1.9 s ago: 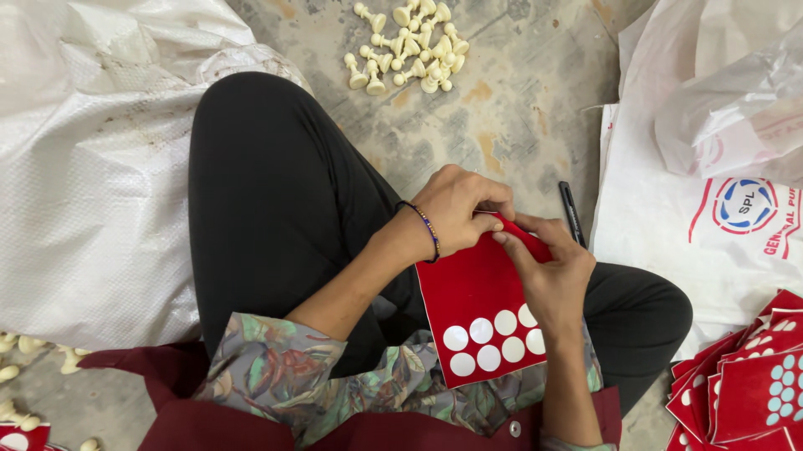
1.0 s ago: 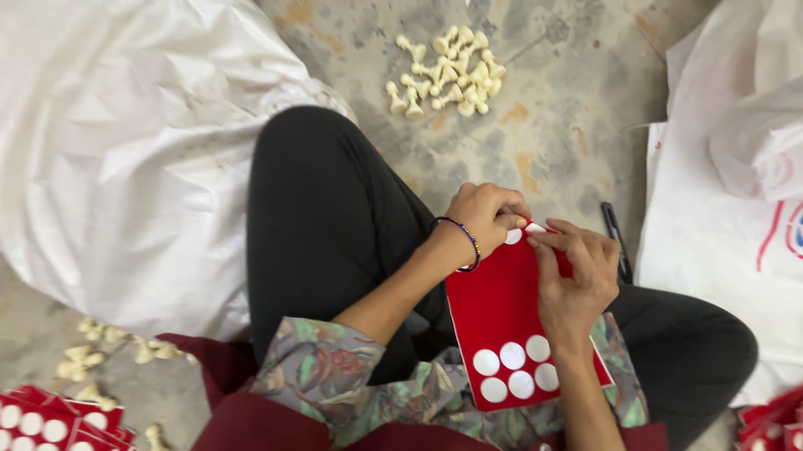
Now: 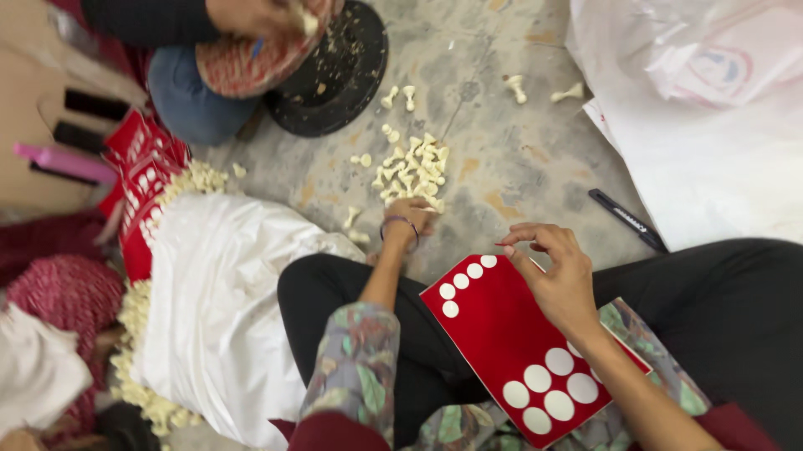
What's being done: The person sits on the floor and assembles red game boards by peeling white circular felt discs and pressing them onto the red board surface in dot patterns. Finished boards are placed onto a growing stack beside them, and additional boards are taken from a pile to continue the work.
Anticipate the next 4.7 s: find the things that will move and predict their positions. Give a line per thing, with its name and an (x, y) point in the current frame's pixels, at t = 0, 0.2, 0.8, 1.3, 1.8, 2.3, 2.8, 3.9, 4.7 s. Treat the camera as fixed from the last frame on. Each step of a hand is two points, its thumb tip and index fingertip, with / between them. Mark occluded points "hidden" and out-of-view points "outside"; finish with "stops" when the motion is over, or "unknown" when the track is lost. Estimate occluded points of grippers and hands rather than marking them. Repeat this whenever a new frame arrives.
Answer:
red felt sheet with white circles: (521, 345) (521, 345) (521, 345) (521, 345) (521, 345) (542, 339) (551, 339) (543, 290) (540, 318)
cream chess pawn: (429, 207) (469, 220) (501, 243) (501, 248) (506, 257) (643, 219) hidden hidden hidden
small red felt disc: (501, 243) (494, 250) (505, 248) (506, 249) (509, 256) (643, 219) hidden hidden hidden
left hand: (437, 207)/(439, 201) (459, 211)/(473, 210) (488, 242)/(502, 234) (488, 246)/(500, 239) (494, 253)/(508, 248) (493, 261)/(495, 253) (504, 256)/(490, 243) (498, 236)/(515, 245) (522, 247)/(522, 245)
right hand: (507, 249)/(509, 240) (502, 254)/(503, 244) (515, 247)/(512, 242) (510, 248)/(516, 236) (517, 242)/(514, 249) (637, 226)/(639, 214) (563, 251)/(566, 222) (587, 221)/(599, 190) (535, 258)/(533, 246)

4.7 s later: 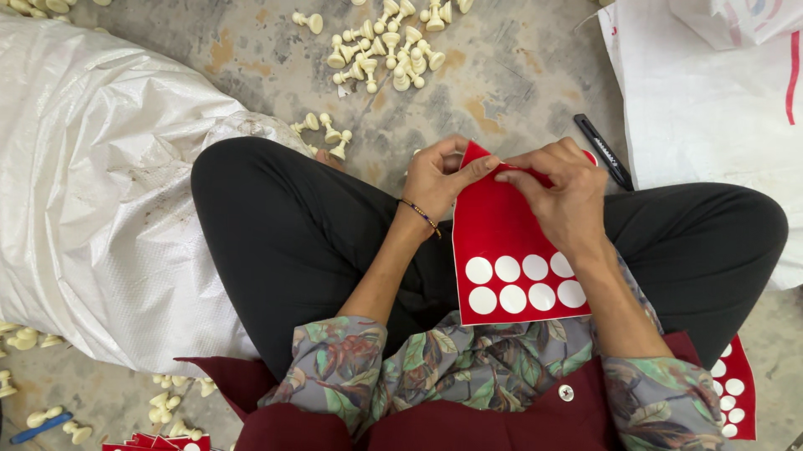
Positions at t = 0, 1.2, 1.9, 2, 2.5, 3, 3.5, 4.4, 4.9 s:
red felt sheet with white circles: (517, 238) (513, 243) (510, 243) (509, 238) (517, 248) (513, 255) (510, 261) (503, 265) (498, 257)
small red felt disc: hidden hidden hidden hidden hidden hidden hidden (511, 174) (492, 169)
left hand: (493, 162)/(487, 161) (495, 155)/(495, 153) (495, 165)/(490, 144) (498, 166)/(495, 149) (511, 171)/(511, 163) (515, 164)/(513, 166) (515, 170)/(512, 170) (477, 176)/(475, 172) (332, 148)/(317, 99)
right hand: (505, 175)/(508, 162) (512, 167)/(514, 146) (506, 183)/(511, 162) (508, 183)/(512, 165) (527, 172)/(530, 163) (533, 171)/(537, 173) (531, 175)/(540, 172) (520, 176)/(525, 170) (503, 168)/(509, 162)

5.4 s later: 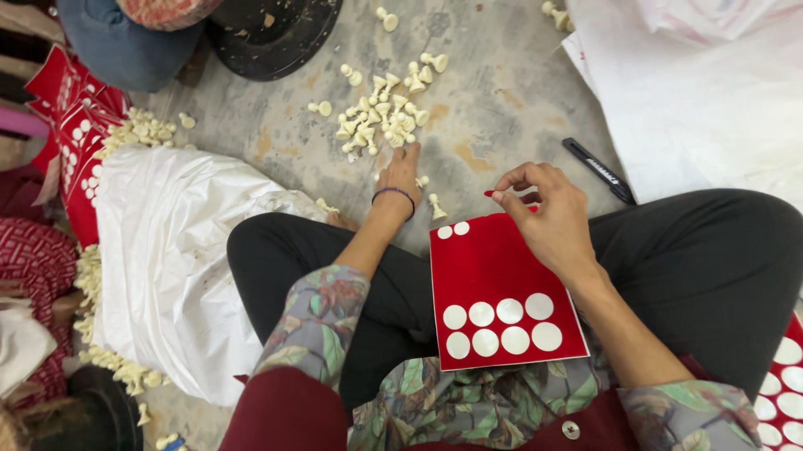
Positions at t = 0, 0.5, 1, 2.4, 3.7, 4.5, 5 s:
red felt sheet with white circles: (499, 288) (499, 288) (499, 288) (499, 288) (499, 288) (485, 280) (487, 293)
cream chess pawn: hidden (450, 208) (478, 209) (486, 220) hidden hidden hidden
small red felt disc: (489, 193) (467, 215) (466, 221) (487, 218) hidden hidden hidden
left hand: (412, 183)/(416, 143) (442, 192)/(449, 172) (468, 193)/(477, 181) (480, 203)/(498, 195) (493, 206)/(464, 184) (498, 218)/(500, 166) (495, 215)/(490, 200)
right hand: (498, 194)/(503, 186) (475, 214)/(479, 205) (476, 220)/(476, 210) (480, 222)/(485, 212) (544, 202)/(554, 161) (511, 231)/(513, 199) (522, 225)/(525, 217)

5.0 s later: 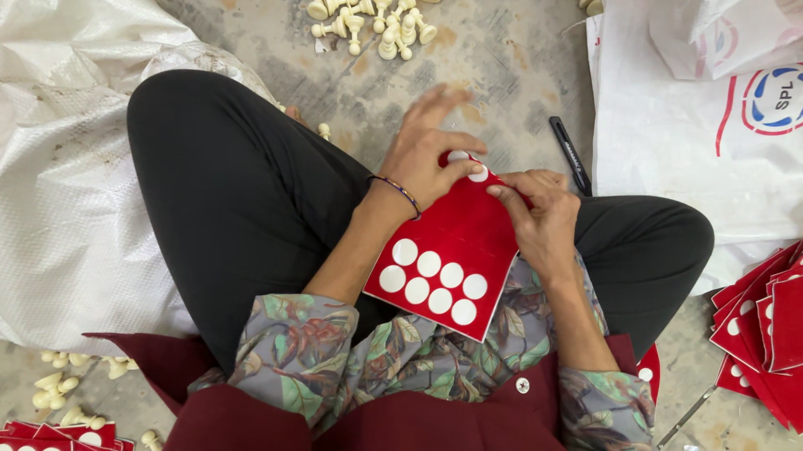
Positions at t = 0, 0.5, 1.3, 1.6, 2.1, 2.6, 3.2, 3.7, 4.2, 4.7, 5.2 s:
red felt sheet with white circles: (452, 247) (457, 247) (453, 254) (452, 251) (464, 247) (470, 247) (474, 251) (473, 251) (474, 251) (474, 251) (487, 247)
left hand: (477, 168)/(478, 151) (478, 161)/(473, 158) (467, 164)/(462, 164) (469, 162)/(462, 159) (490, 153)/(485, 149) (502, 160)/(504, 160) (505, 157)/(510, 156) (506, 157)/(515, 155) (508, 158)/(515, 157) (508, 160)/(514, 159) (513, 152)/(517, 147)
right hand: (494, 187)/(498, 179) (498, 177)/(497, 164) (487, 182)/(488, 173) (488, 182)/(489, 168) (496, 180)/(505, 164) (514, 176)/(518, 172) (523, 176)/(521, 175) (522, 175)/(525, 170) (522, 175)/(522, 172) (523, 180)/(518, 175) (544, 179)/(560, 156)

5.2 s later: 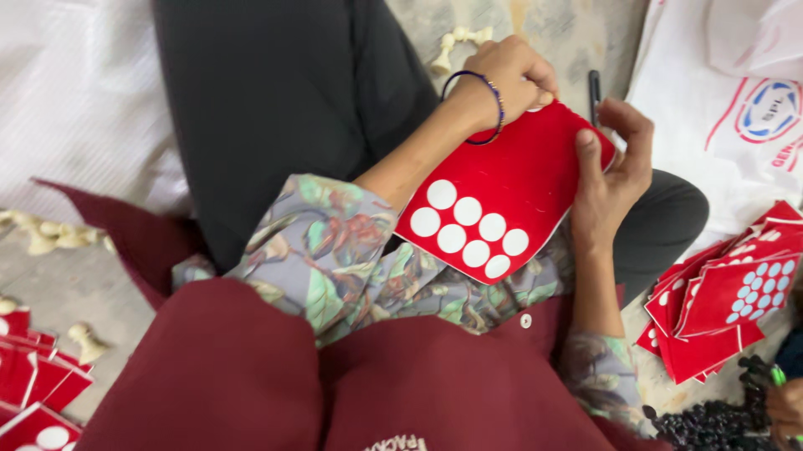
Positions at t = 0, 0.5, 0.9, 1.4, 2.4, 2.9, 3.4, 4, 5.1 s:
red felt sheet with white circles: (504, 188) (513, 190) (523, 187) (531, 181) (522, 200) (499, 201) (493, 200) (481, 190) (481, 190)
cream chess pawn: (474, 35) (474, 35) (474, 35) (474, 35) (474, 35) (474, 35) hidden hidden (540, 124)
small red felt disc: hidden hidden hidden hidden hidden hidden (556, 159) (544, 139) (534, 137)
left hand: (546, 96)/(551, 92) (554, 127)/(556, 128) (545, 128)/(550, 135) (556, 131)/(575, 125) (555, 161)/(555, 165) (536, 164)/(543, 166) (534, 160)/(543, 161) (472, 72)/(472, 50) (531, 109)/(539, 108)
right hand: (579, 129)/(601, 109) (565, 154)/(570, 150) (568, 157)/(591, 149) (596, 160)/(588, 157) (580, 170)/(592, 163) (567, 168)/(576, 165) (562, 168)/(567, 173) (549, 146)/(559, 142) (541, 141)/(547, 138)

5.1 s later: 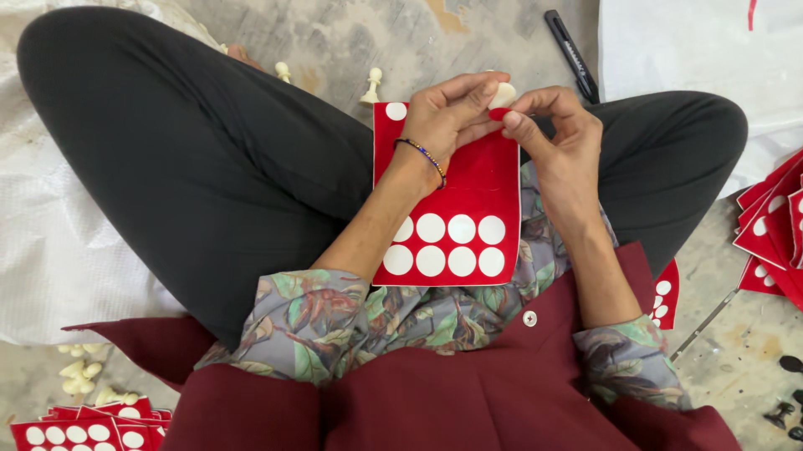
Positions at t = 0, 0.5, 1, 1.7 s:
left hand: (487, 84)/(503, 76) (493, 92)/(509, 87) (492, 102)/(503, 98) (496, 103)/(491, 119)

